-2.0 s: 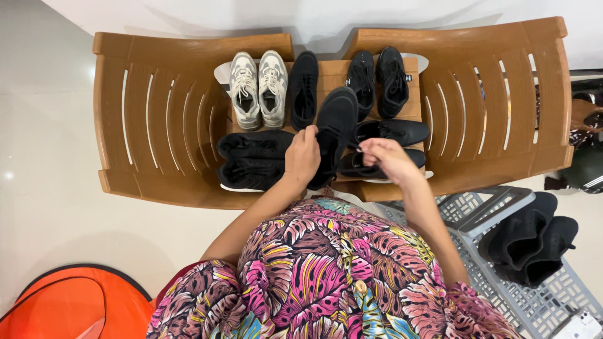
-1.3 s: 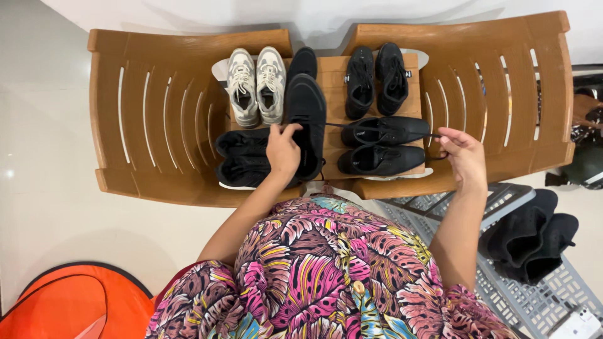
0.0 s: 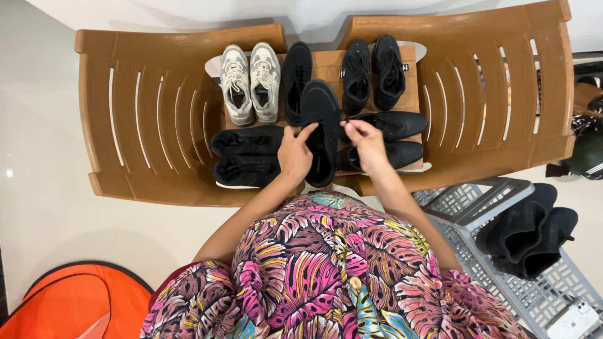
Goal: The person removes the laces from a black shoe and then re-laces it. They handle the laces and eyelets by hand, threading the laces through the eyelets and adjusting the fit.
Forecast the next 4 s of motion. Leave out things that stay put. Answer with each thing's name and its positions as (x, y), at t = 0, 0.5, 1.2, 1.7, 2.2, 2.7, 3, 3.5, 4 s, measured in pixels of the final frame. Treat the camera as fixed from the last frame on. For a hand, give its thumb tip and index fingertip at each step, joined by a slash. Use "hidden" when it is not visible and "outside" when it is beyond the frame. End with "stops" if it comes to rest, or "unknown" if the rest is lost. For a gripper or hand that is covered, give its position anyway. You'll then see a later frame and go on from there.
black shoelace: (343, 122) (348, 121) (342, 127) (327, 131) (320, 128) (345, 131) (329, 120) (319, 123) (321, 117)
left hand: (302, 143)/(316, 125) (305, 147)/(325, 132) (309, 147)/(328, 133) (313, 146)/(325, 131) (310, 142)/(305, 126) (296, 132)/(291, 118) (299, 133)/(294, 118) stops
right hand: (347, 125)/(344, 123) (343, 128)/(344, 125) (341, 132)/(344, 129) (332, 140)/(335, 134) (325, 143)/(325, 138) (425, 115)/(429, 116) (399, 116)/(396, 113) (329, 142)/(331, 134) (335, 138)/(338, 130)

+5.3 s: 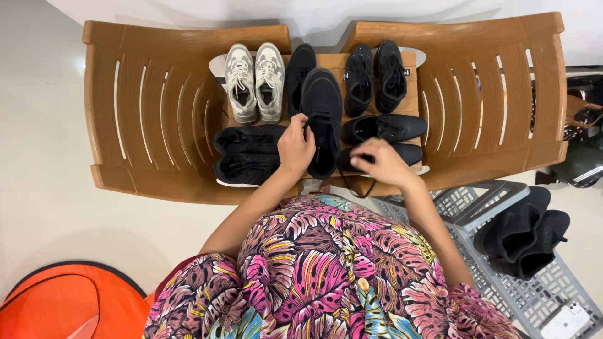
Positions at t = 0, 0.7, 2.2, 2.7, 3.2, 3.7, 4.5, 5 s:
black sneaker: (321, 121) (339, 135) (331, 118) (329, 117) (327, 118) (335, 119) (333, 140) (341, 140)
black shoelace: (349, 179) (342, 142) (340, 131) (334, 145) (335, 154) (334, 126) (336, 145) (345, 137)
left hand: (308, 127)/(304, 118) (321, 137)/(321, 127) (324, 139)/(331, 121) (316, 136)/(322, 117) (311, 133)/(316, 130) (321, 137)/(327, 134) (322, 146)/(326, 142) (332, 152)/(337, 144)
right hand: (354, 163)/(354, 158) (348, 153)/(349, 148) (346, 145)/(350, 142) (330, 175)/(332, 172) (344, 181)/(346, 177) (341, 135)/(342, 127) (342, 155)/(341, 148) (354, 139)/(352, 131)

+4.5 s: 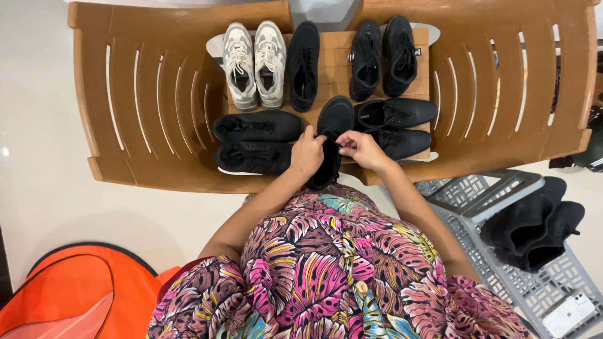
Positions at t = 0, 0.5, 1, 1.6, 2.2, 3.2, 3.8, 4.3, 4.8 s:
black sneaker: (332, 137) (339, 137) (346, 135) (343, 140) (345, 138) (334, 134) (330, 122) (324, 125) (324, 127)
black shoelace: (334, 141) (344, 134) (348, 128) (346, 141) (351, 141) (352, 165) (339, 129) (333, 132) (340, 146)
left hand: (320, 143)/(325, 139) (331, 148)/(336, 140) (341, 130)/(344, 122) (345, 129)/(343, 130) (350, 132)/(345, 133) (328, 149)/(319, 147) (331, 150)/(311, 123) (317, 148)/(304, 121) (312, 149)/(304, 121)
right hand: (340, 152)/(340, 144) (353, 136)/(351, 127) (354, 132)/(355, 128) (352, 154)/(356, 150) (353, 161)/(353, 157) (362, 162)/(364, 159) (340, 152)/(343, 144) (338, 147)/(341, 141) (356, 140)/(354, 154)

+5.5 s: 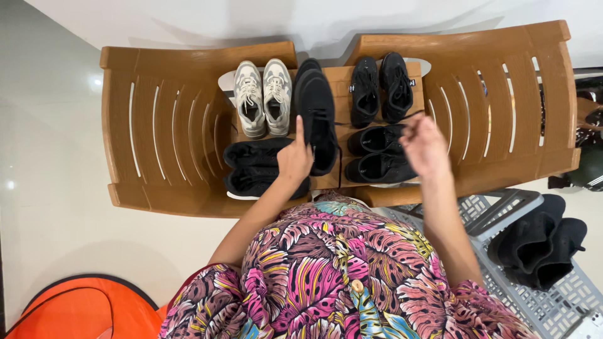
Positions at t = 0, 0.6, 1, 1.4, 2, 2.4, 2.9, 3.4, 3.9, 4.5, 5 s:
black sneaker: (317, 121) (343, 119) (342, 123) (338, 123) (336, 118) (308, 115) (321, 116) (322, 118) (331, 117) (326, 117) (313, 112)
black shoelace: (363, 126) (346, 120) (341, 123) (335, 123) (337, 121) (352, 120) (327, 116) (325, 146) (331, 120) (333, 137) (344, 135)
left hand: (310, 146)/(294, 117) (323, 152)/(327, 118) (321, 151)/(327, 119) (322, 151)/(323, 119) (328, 143)/(318, 118) (300, 130)/(287, 116) (314, 138)/(300, 116) (311, 138)/(299, 117) (319, 141)/(309, 117) (315, 139)/(302, 115) (304, 132)/(290, 112)
right hand: (425, 121)/(419, 121) (345, 123)/(346, 120) (346, 124)/(347, 122) (337, 129)/(341, 120) (332, 133)/(334, 130) (410, 133)/(407, 135) (335, 133)/(339, 122) (335, 163)/(339, 159) (335, 131)/(335, 124) (342, 149)/(348, 146) (376, 151)/(377, 149)

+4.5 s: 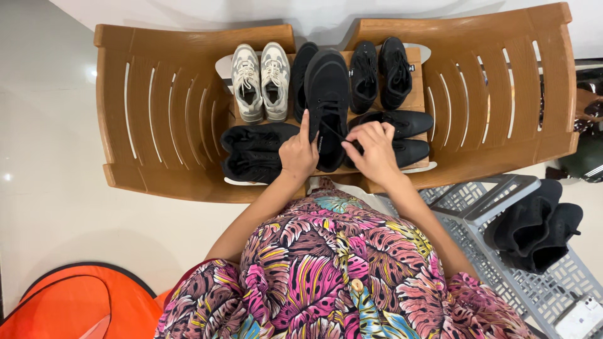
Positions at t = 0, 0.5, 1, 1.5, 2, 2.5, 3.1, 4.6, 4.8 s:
black sneaker: (328, 111) (314, 106) (311, 111) (309, 112) (311, 112) (314, 115) (313, 120) (332, 126) (332, 127)
black shoelace: (334, 132) (346, 130) (358, 120) (359, 116) (357, 118) (359, 116) (357, 120) (338, 127) (338, 127)
left hand: (316, 133)/(303, 110) (305, 126)/(291, 106) (302, 127)/(288, 110) (300, 128)/(286, 112) (303, 129)/(288, 110) (304, 131)/(293, 113) (305, 131)/(293, 116) (324, 141)/(312, 122) (326, 143)/(314, 123)
right hand: (344, 145)/(351, 141) (379, 146)/(380, 144) (414, 126)/(418, 120) (421, 123)/(421, 120) (424, 123)/(426, 121) (438, 116)/(437, 112) (422, 121)/(419, 123) (345, 143)/(344, 135) (343, 145)/(342, 137)

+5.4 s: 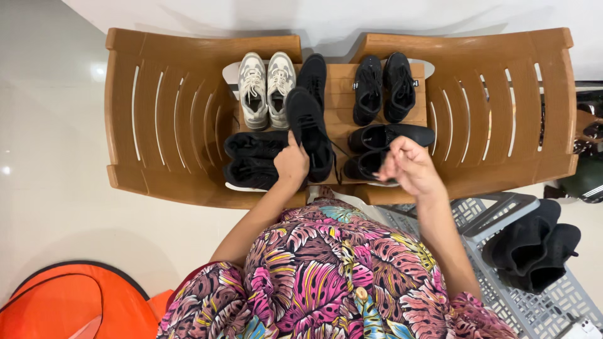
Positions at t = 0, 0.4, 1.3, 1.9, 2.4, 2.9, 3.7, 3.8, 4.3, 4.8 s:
black sneaker: (310, 134) (327, 126) (321, 130) (324, 131) (324, 132) (329, 136) (311, 129) (305, 125) (315, 128) (344, 138)
black shoelace: (339, 153) (347, 143) (346, 161) (343, 151) (343, 150) (352, 151) (349, 150) (356, 148) (344, 154) (350, 154)
left hand: (302, 145)/(288, 131) (318, 149)/(305, 125) (314, 151)/(301, 126) (319, 151)/(305, 127) (320, 154)/(306, 129) (321, 153)/(308, 132) (304, 141)/(290, 127) (299, 138)/(285, 124) (308, 144)/(297, 123) (325, 159)/(329, 131)
right hand: (400, 154)/(396, 154) (358, 148)/(357, 142) (356, 169)/(357, 176) (347, 161)/(349, 155) (344, 160)/(350, 160) (362, 153)/(366, 153) (379, 155)/(375, 153) (397, 157)/(395, 154) (394, 144)/(387, 143) (348, 132)/(346, 128)

